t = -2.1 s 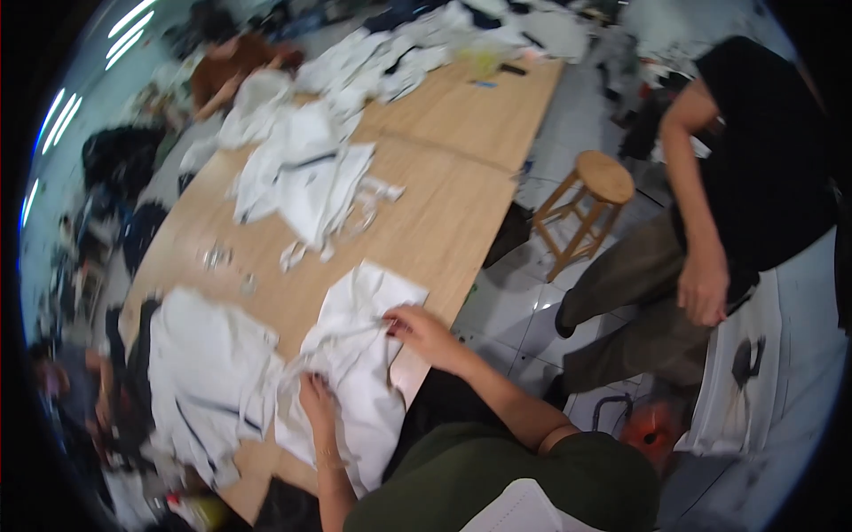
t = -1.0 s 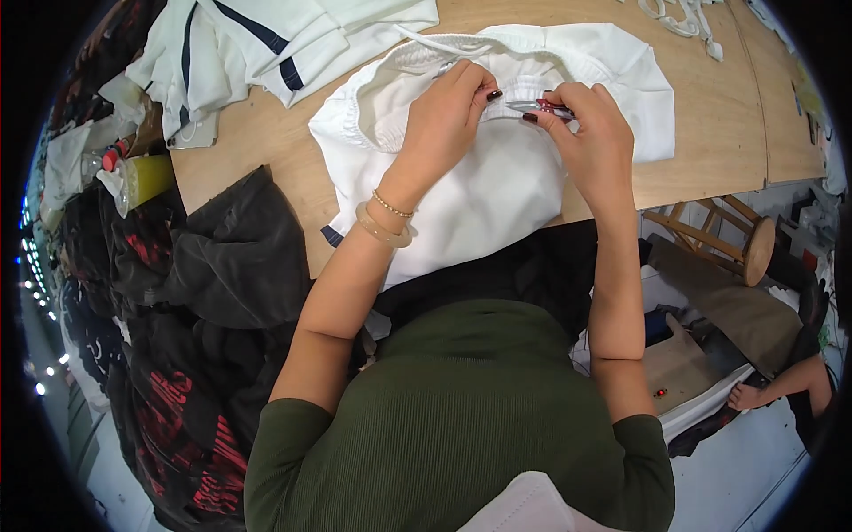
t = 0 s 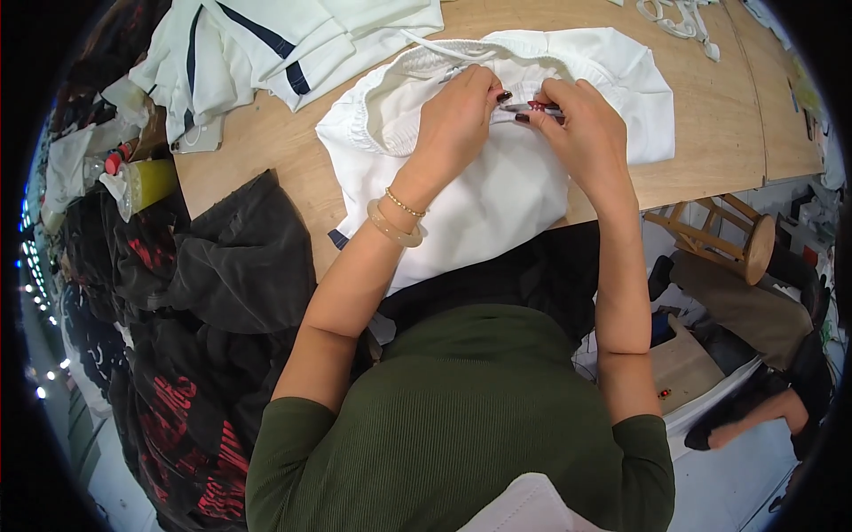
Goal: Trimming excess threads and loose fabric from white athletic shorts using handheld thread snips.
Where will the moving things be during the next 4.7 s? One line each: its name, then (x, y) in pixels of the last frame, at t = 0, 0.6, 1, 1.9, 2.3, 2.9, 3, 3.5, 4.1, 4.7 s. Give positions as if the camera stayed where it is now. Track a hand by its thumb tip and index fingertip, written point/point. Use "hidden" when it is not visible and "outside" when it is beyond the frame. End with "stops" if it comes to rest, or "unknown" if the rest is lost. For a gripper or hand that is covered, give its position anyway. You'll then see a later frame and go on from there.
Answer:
red-handled thread snips: (534, 108) (530, 108) (560, 105) (559, 106) (539, 118) (563, 111) (562, 110) (538, 113) (548, 99) (515, 107)
left hand: (498, 94)/(492, 94) (497, 91)/(491, 92) (469, 82)/(477, 84) (484, 111)/(482, 102) (473, 97)/(479, 97) (479, 93)/(480, 89) (481, 100)/(481, 99) (479, 98)/(481, 98) (475, 95)/(467, 81) (486, 181)/(509, 173)
right hand: (534, 115)/(547, 109) (529, 114)/(545, 109) (557, 113)/(560, 111) (555, 112)/(559, 108) (537, 126)/(556, 117) (556, 120)/(575, 112) (554, 118)/(573, 108) (536, 120)/(556, 119) (541, 109)/(552, 105) (522, 119)/(519, 92)

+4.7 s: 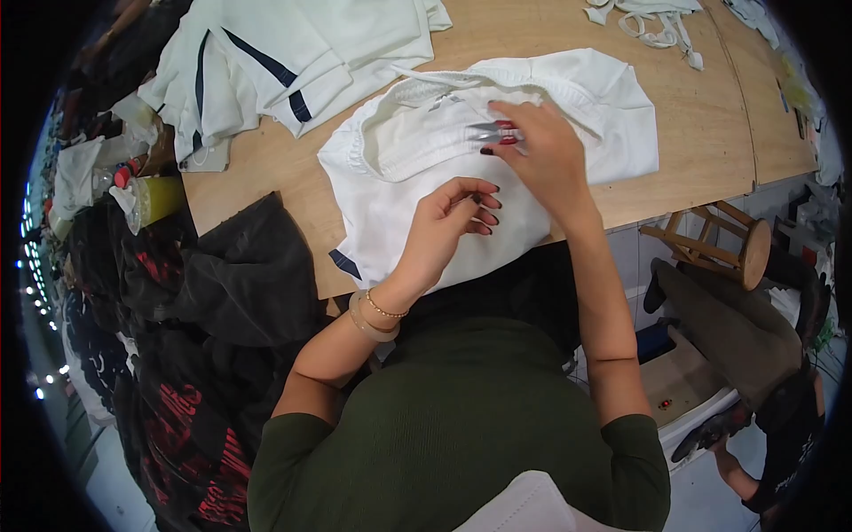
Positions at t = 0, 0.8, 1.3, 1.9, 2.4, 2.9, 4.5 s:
red-handled thread snips: (501, 132) (677, 131) (525, 100) (553, 125) (571, 127) (541, 103) (525, 114)
left hand: (475, 202)/(496, 194) (478, 118)/(476, 115) (479, 103)/(476, 100) (500, 116)/(496, 113) (497, 113)/(494, 111) (471, 105)/(474, 103) (488, 107)/(483, 106)
right hand: (508, 142)/(504, 117) (664, 137)/(676, 126) (530, 108)/(541, 101) (557, 135)/(564, 128) (564, 135)/(568, 117) (545, 110)/(553, 98) (526, 119)/(534, 112)

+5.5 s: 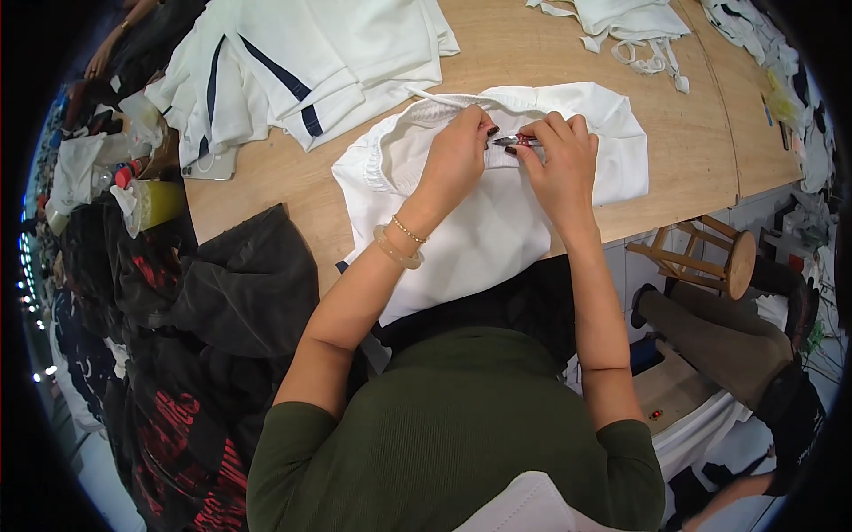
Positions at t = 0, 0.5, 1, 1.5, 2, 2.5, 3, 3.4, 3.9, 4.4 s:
white athletic shorts: (489, 197) (490, 193) (490, 190) (492, 190) (490, 191) (491, 190) (489, 192) (486, 188) (496, 188) (505, 185)
red-handled thread snips: (519, 141) (558, 127) (605, 149) (550, 140) (526, 138) (525, 137) (548, 122) (524, 134) (560, 142) (566, 146)
left hand: (487, 128)/(484, 128) (473, 106)/(476, 103) (491, 133)/(497, 127) (482, 125)/(481, 124) (485, 122)/(483, 123) (486, 122)/(484, 124) (449, 104)/(455, 115) (491, 182)/(504, 185) (493, 132)/(496, 127) (513, 138)/(513, 128)
right hand: (518, 148)/(528, 140) (554, 136)/(563, 125) (602, 149)/(601, 140) (548, 148)/(557, 136) (523, 144)/(532, 136) (523, 144)/(532, 134) (535, 136)/(546, 125) (522, 142)/(525, 135) (545, 144)/(543, 138) (544, 131)/(555, 123)

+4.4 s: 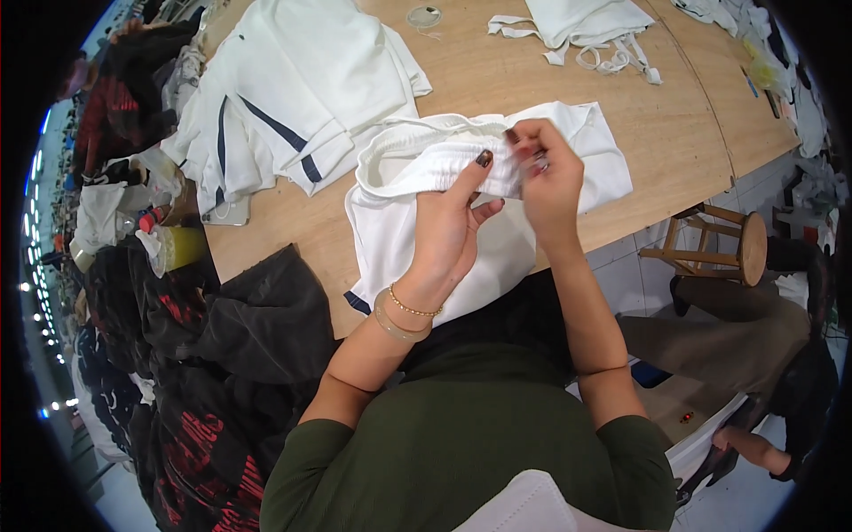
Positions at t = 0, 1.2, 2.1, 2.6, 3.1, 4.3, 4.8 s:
red-handled thread snips: (531, 160) (570, 140) (592, 166) (547, 164) (540, 163) (569, 169) (621, 148)
left hand: (479, 162)/(480, 153) (483, 156)/(481, 146) (481, 142)/(478, 139) (479, 146)/(482, 141) (480, 151)/(480, 142) (466, 154)/(474, 151) (457, 278)/(470, 278)
right hand: (509, 150)/(516, 140) (541, 161)/(550, 135) (574, 167)/(582, 151) (544, 179)/(563, 154) (537, 178)/(559, 155) (537, 169)/(539, 153) (595, 142)/(585, 146)

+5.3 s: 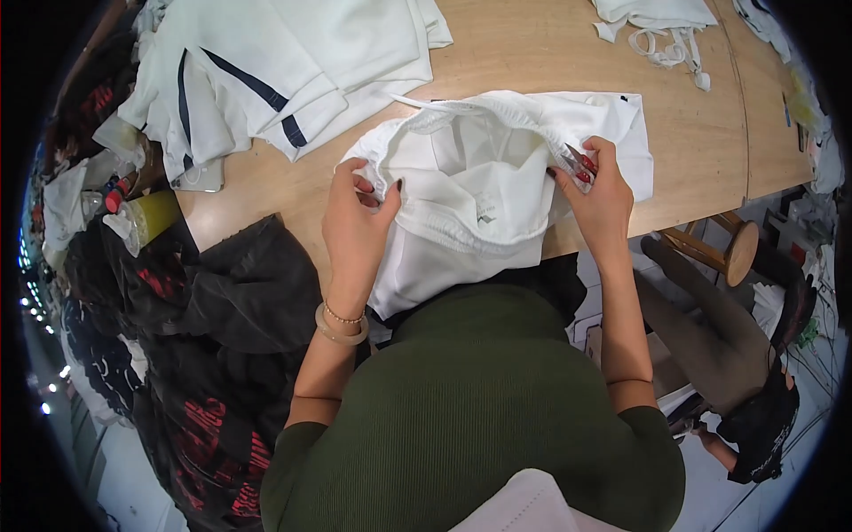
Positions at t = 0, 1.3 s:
red-handled thread snips: (580, 164) (638, 123)
left hand: (395, 187)/(368, 170) (334, 126)/(351, 117)
right hand: (556, 171)/(584, 148) (626, 113)/(616, 102)

